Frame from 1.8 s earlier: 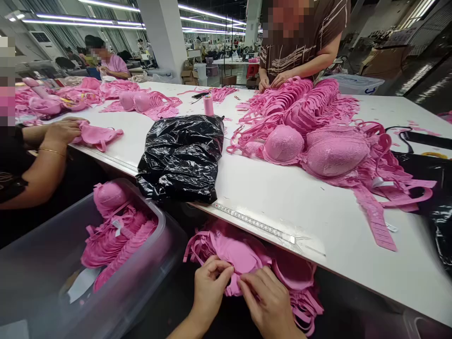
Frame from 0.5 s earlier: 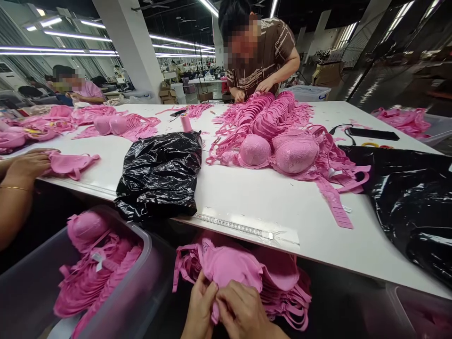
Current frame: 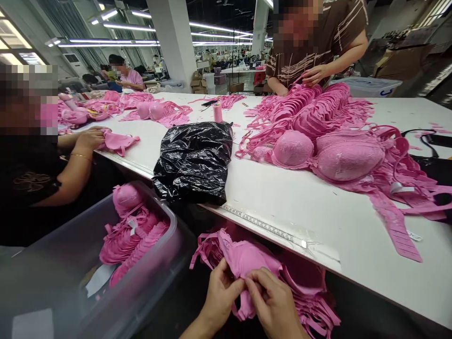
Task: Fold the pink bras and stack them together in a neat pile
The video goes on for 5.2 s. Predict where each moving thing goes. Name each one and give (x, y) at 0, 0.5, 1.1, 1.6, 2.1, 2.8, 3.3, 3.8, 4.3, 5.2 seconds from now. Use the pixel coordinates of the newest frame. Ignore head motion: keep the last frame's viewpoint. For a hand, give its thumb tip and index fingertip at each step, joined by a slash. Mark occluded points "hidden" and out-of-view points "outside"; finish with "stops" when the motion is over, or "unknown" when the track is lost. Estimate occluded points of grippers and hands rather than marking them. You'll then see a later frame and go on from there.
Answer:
pink lace bra: (253, 262) (251, 261) (260, 261) (248, 261) (253, 274) (262, 288) (262, 295) (263, 288) (258, 283) (264, 286)
left hand: (248, 280)/(244, 260) (243, 283)/(238, 270) (246, 288)/(238, 274) (234, 272)/(231, 256) (229, 273)/(228, 252) unknown
right hand: (248, 279)/(246, 288) (250, 277)/(248, 289) (245, 286)/(241, 298) (279, 261)/(275, 254) (264, 293)/(257, 277) (265, 308)/(254, 296) (264, 291)/(261, 289) (271, 276)/(262, 271) (263, 279)/(260, 270) (268, 279)/(259, 261)

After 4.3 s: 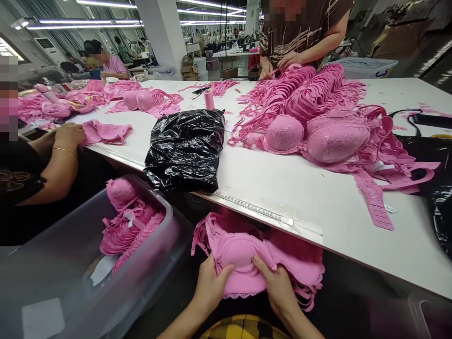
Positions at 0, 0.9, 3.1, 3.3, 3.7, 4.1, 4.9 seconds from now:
pink lace bra: (249, 259) (257, 261) (260, 243) stops
oval pink bra pad: hidden hidden hidden (170, 195) (242, 269) (256, 272) (274, 285)
left hand: (234, 265)/(230, 249) (228, 263)/(228, 263) unknown

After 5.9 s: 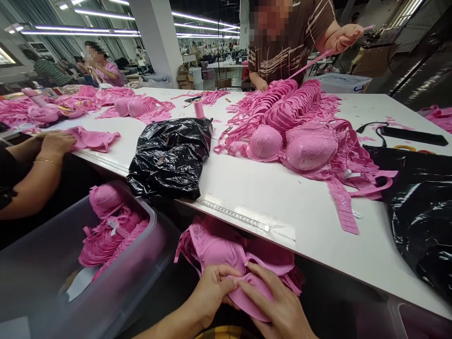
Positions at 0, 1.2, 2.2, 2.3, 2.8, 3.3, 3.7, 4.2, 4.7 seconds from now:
pink lace bra: (237, 254) (237, 254) (247, 266) (246, 269) (238, 266) (253, 286) (244, 279) (235, 285) (239, 288)
oval pink bra pad: (251, 297) (265, 297) (297, 285) (301, 294) (298, 296) outside (295, 319) outside (277, 331)
left hand: (245, 278)/(244, 277) (250, 292)/(258, 294) (259, 309)/(269, 308) (253, 312)/(266, 312) (268, 270)/(269, 258) (263, 272)/(274, 272) (263, 311)/(271, 318) (254, 322)/(264, 320) (264, 326)/(267, 332)
right hand: (252, 306)/(241, 282) (253, 290)/(253, 293) (298, 292)/(289, 281) (302, 300)/(291, 288) (303, 302)/(290, 292) outside (292, 322)/outside (277, 334)/outside outside/(275, 331)

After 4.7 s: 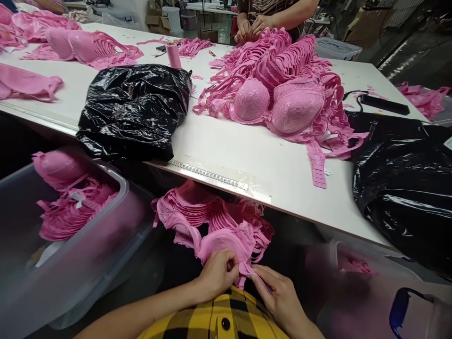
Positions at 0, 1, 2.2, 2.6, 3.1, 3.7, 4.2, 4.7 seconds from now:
oval pink bra pad: (246, 270) (244, 267) (257, 273) (257, 266) (253, 264) (252, 272) (246, 272) (244, 266)
left hand: (236, 268)/(238, 272) (229, 264)/(232, 269) (249, 271)/(248, 267) (250, 270)/(249, 256) (249, 260)/(245, 259) (249, 275)/(249, 263) (242, 258)/(235, 262) (235, 257)/(234, 267)
right hand: (252, 276)/(244, 270) (246, 267)/(239, 263) (253, 274)/(250, 268) (252, 274)/(252, 276) (251, 262)/(253, 251) (250, 265)/(248, 268) (245, 274)/(240, 264) (252, 271)/(244, 268)

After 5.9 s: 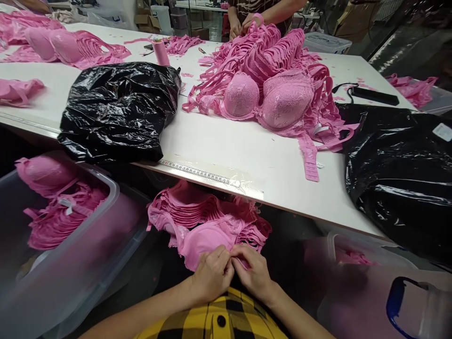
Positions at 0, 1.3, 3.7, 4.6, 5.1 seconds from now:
pink lace bra: (206, 239) (196, 237) (201, 242) (198, 238) (198, 239)
left hand: (227, 261)/(231, 266) (214, 250)/(219, 246) (227, 262)/(226, 285) (220, 250)/(224, 257) (214, 254)/(218, 260)
right hand: (237, 257)/(232, 254) (222, 254)/(221, 258) (229, 250)/(224, 249) (227, 255)/(221, 251) (225, 257)/(220, 258)

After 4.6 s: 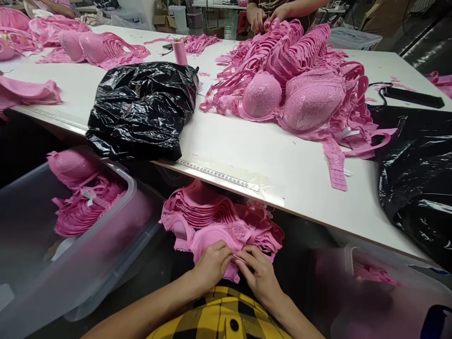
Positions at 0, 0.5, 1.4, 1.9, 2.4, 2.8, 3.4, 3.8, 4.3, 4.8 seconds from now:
pink lace bra: (210, 239) (210, 240) (214, 234) (215, 226) (206, 230) (205, 235) (205, 240) (206, 242) (205, 245) (210, 247)
left hand: (232, 253)/(236, 260) (225, 257)/(229, 262) (230, 248)/(233, 255) (230, 252)/(229, 261) (229, 251)/(229, 242) (235, 254)/(234, 251) (235, 258)/(231, 268) (236, 260)/(232, 267) (236, 262)/(238, 261) (239, 270)/(237, 276)
right hand: (240, 259)/(233, 255) (238, 261)/(232, 261) (240, 265)/(239, 254) (240, 246)/(241, 244) (239, 251)/(239, 245) (234, 250)/(232, 252) (238, 253)/(232, 243) (234, 246)/(232, 247) (232, 246)/(227, 248) (240, 260)/(231, 255)

